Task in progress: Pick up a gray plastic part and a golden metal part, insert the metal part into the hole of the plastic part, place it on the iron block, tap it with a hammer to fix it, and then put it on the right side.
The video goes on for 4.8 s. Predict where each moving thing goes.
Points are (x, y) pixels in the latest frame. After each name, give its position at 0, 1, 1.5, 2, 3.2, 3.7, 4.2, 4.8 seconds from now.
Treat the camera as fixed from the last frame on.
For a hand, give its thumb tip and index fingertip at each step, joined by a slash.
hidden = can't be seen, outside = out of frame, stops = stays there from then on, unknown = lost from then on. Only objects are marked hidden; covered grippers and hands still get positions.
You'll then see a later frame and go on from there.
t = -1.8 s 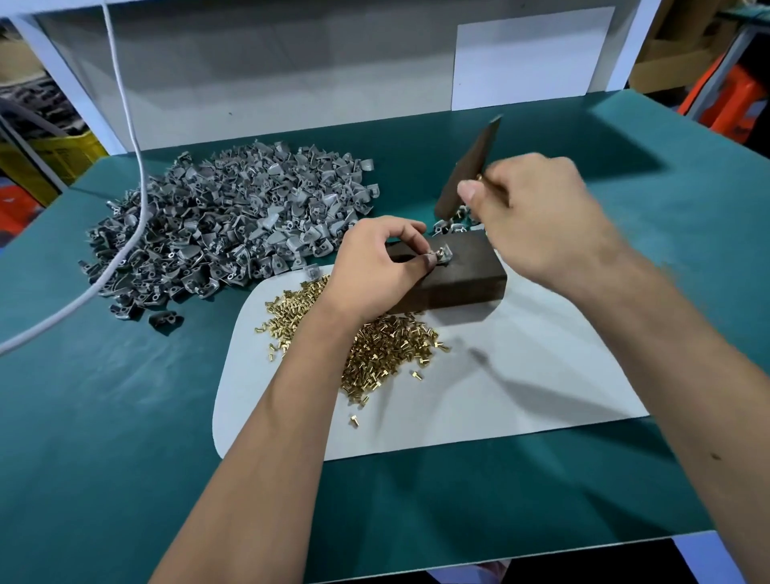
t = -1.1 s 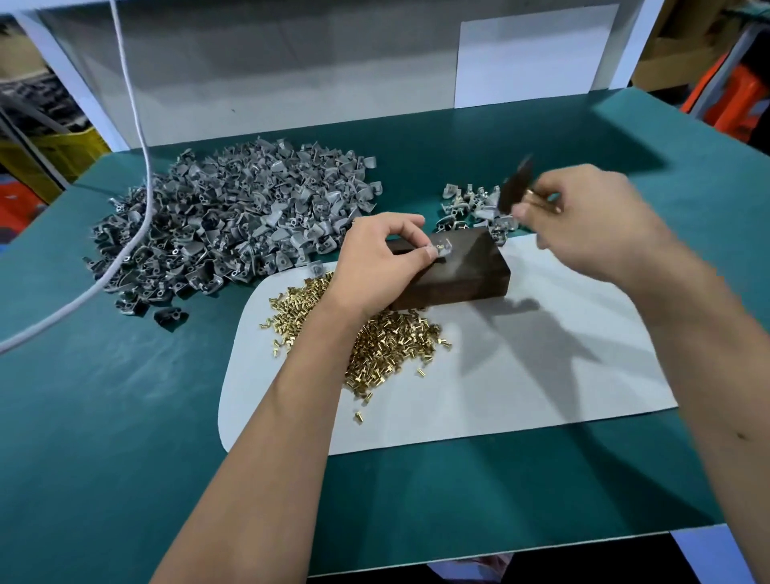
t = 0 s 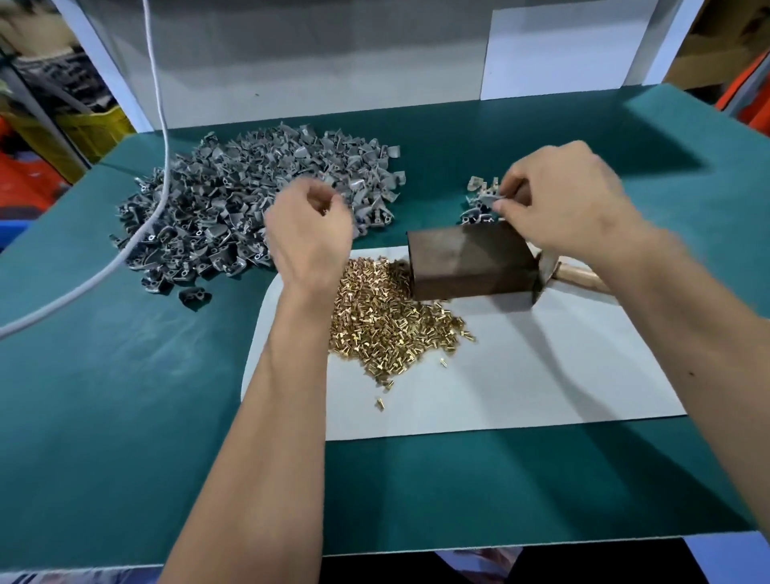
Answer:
gray plastic part: hidden hidden (313, 200) (241, 214) (398, 184) (440, 194) (467, 208) (478, 227)
left hand: (334, 198)/(339, 195) (266, 246)/(278, 235) (321, 204)/(324, 214) (245, 209)/(241, 206) (394, 196)/(397, 179) (437, 209)/(433, 202) (461, 219)/(462, 209) (465, 236)/(462, 231)
right hand: (495, 201)/(500, 196) (361, 247)/(337, 249) (334, 212)/(323, 185) (285, 304)/(282, 308) (473, 190)/(452, 197) (478, 202)/(470, 193) (481, 208)/(507, 182) (481, 233)/(515, 191)

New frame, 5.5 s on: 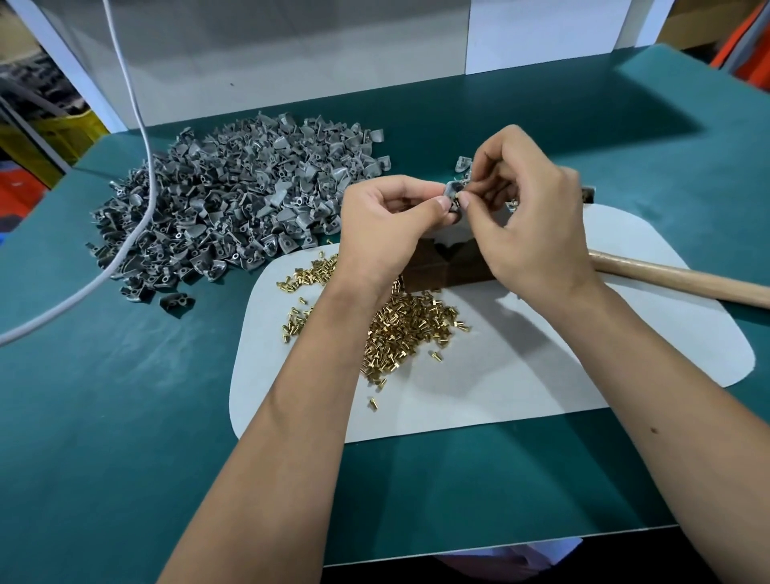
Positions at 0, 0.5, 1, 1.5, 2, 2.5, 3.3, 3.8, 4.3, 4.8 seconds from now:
hammer with wooden handle: (632, 270) (632, 270) (632, 270) (632, 270) (632, 270) (632, 270) (632, 270) (632, 270) (544, 248) (558, 136)
gray plastic part: (454, 195) (459, 197) (440, 197) (440, 193) (445, 189) (433, 200) (436, 212) (445, 196) (448, 228) (450, 228)
small brass rivet: hidden hidden (452, 200) (449, 192) (451, 191) (440, 204) hidden hidden (440, 224) (445, 223)
left hand: (443, 212)/(446, 201) (450, 215)/(448, 208) (442, 222)/(437, 189) (432, 203)/(438, 195) (439, 214)/(435, 177) (435, 230)/(429, 184) (445, 239)/(431, 207) (444, 217)/(432, 202) (436, 230)/(434, 225) (438, 235)/(436, 232)
right hand: (472, 196)/(480, 178) (478, 201)/(483, 188) (468, 196)/(470, 172) (457, 183)/(455, 184) (464, 185)/(461, 192) (451, 198)/(450, 206) (457, 208)/(452, 212) (460, 197)/(455, 201) (557, 249)/(576, 259) (558, 158)/(562, 183)

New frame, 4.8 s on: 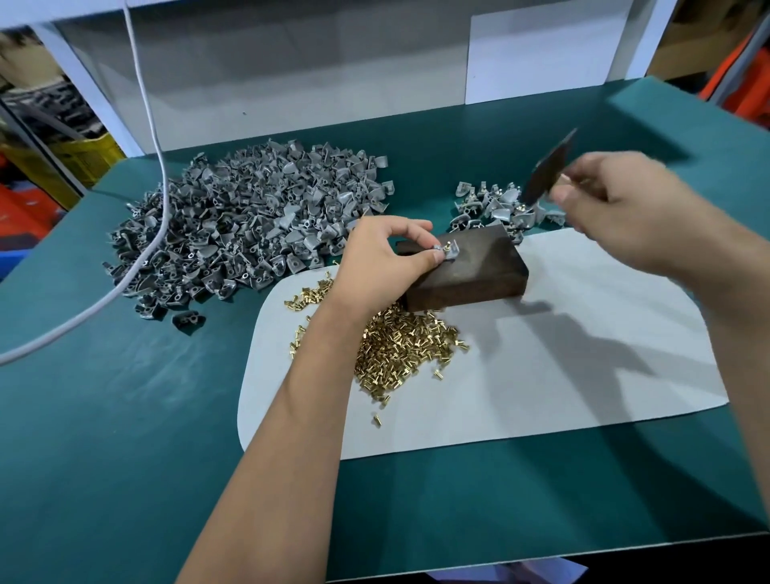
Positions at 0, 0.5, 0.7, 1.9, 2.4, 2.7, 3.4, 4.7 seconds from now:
hammer with wooden handle: (549, 170) (461, 194) (470, 157) (465, 188) (456, 206) (483, 210) (542, 276) (577, 283)
left hand: (440, 257)/(438, 254) (440, 258)/(438, 251) (440, 257)/(437, 250) (440, 256)/(436, 252) (438, 257)/(435, 251) (436, 258)/(436, 251) (438, 247)/(442, 246) (311, 258)/(320, 244)
right hand: (552, 186)/(557, 209) (463, 194)/(485, 222) (474, 166)/(496, 196) (473, 188)/(505, 216) (462, 206)/(475, 224) (484, 221)/(508, 242) (542, 245)/(534, 236) (372, 426)/(366, 411)

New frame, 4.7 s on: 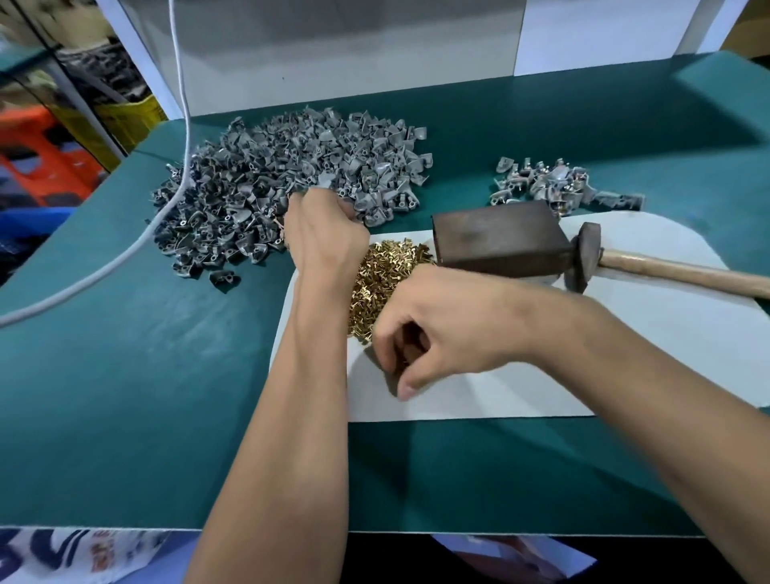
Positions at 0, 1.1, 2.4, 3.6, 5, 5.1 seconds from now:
gray plastic part: hidden (385, 213) (456, 176) (500, 195) (491, 193) (493, 195)
left hand: (346, 226)/(355, 213) (387, 202)/(369, 220) (446, 168)/(463, 161) (488, 213)/(494, 183) (480, 208)/(484, 186) (479, 204)/(486, 187)
right hand: (399, 393)/(394, 378) (409, 297)/(410, 304) (505, 210)/(503, 191) (507, 197)/(519, 185) (512, 195)/(505, 180) (513, 190)/(507, 182)

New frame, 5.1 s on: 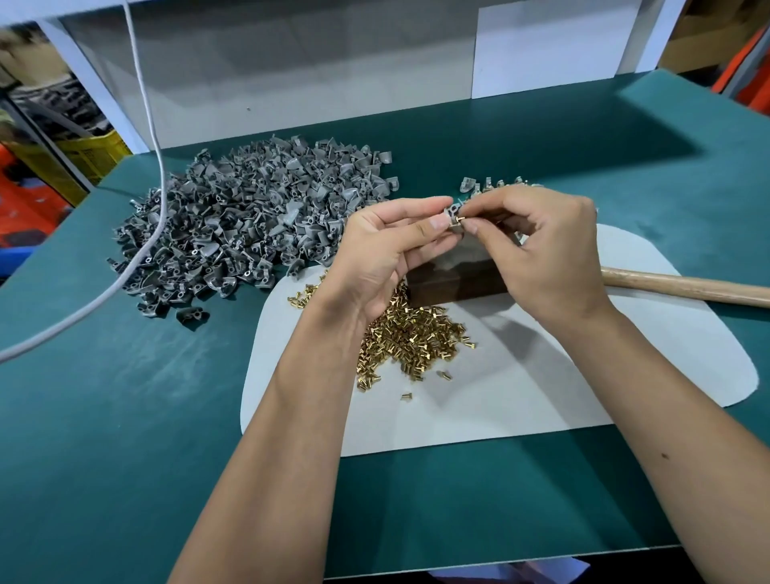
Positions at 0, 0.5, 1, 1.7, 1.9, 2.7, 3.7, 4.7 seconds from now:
hammer with wooden handle: (638, 281) (638, 281) (638, 281) (638, 281) (638, 281) (549, 272) (489, 163) (473, 188)
gray plastic part: (454, 218) (470, 207) (471, 217) (471, 219) (467, 221) (456, 244) stops
small brass rivet: (458, 220) (478, 212) hidden hidden hidden (452, 239) stops
left hand: (441, 227)/(447, 210) (466, 237)/(461, 209) (466, 244)/(458, 222) (472, 244)/(461, 230) (470, 248)/(460, 228) (444, 243)/(443, 233) (444, 252)/(445, 245) (444, 250)/(444, 247)
right hand: (471, 214)/(465, 206) (488, 204)/(485, 208) (489, 212)/(486, 216) (486, 220)/(481, 225) (482, 220)/(477, 225) (561, 285)/(574, 278) (490, 174)/(518, 203) (480, 193)/(506, 210)

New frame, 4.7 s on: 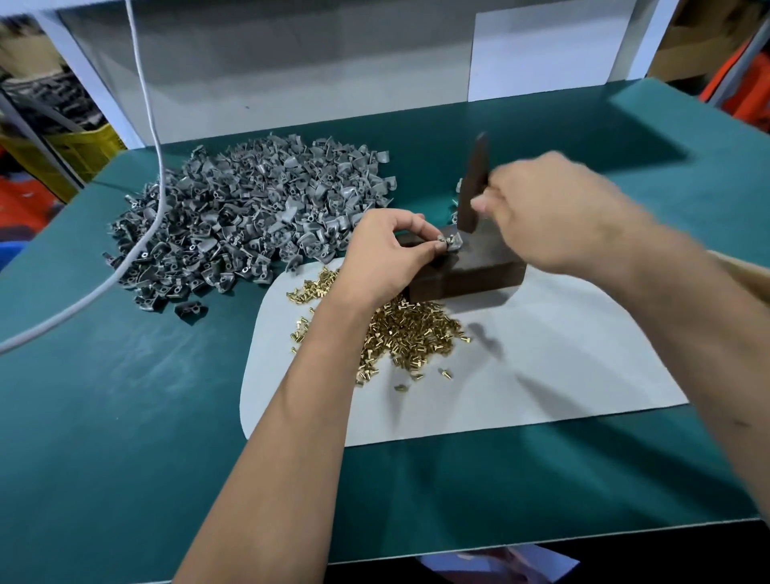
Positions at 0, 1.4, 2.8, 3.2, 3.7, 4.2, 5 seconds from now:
hammer with wooden handle: (473, 184) (481, 185) (561, 269) stops
gray plastic part: (454, 242) (453, 242) (481, 191) hidden hidden hidden hidden
left hand: (441, 248)/(441, 244) (438, 247)/(438, 246) (309, 244)/(309, 239) (284, 262)/(297, 242) (272, 244)/(272, 231) (298, 262)/(299, 252) (403, 217)/(403, 202)
right hand: (477, 192)/(503, 209) (483, 200)/(503, 217) (476, 193)/(491, 187) (365, 282)/(359, 278) (291, 347)/(300, 325) (327, 314)/(335, 319) (478, 200)/(476, 197)

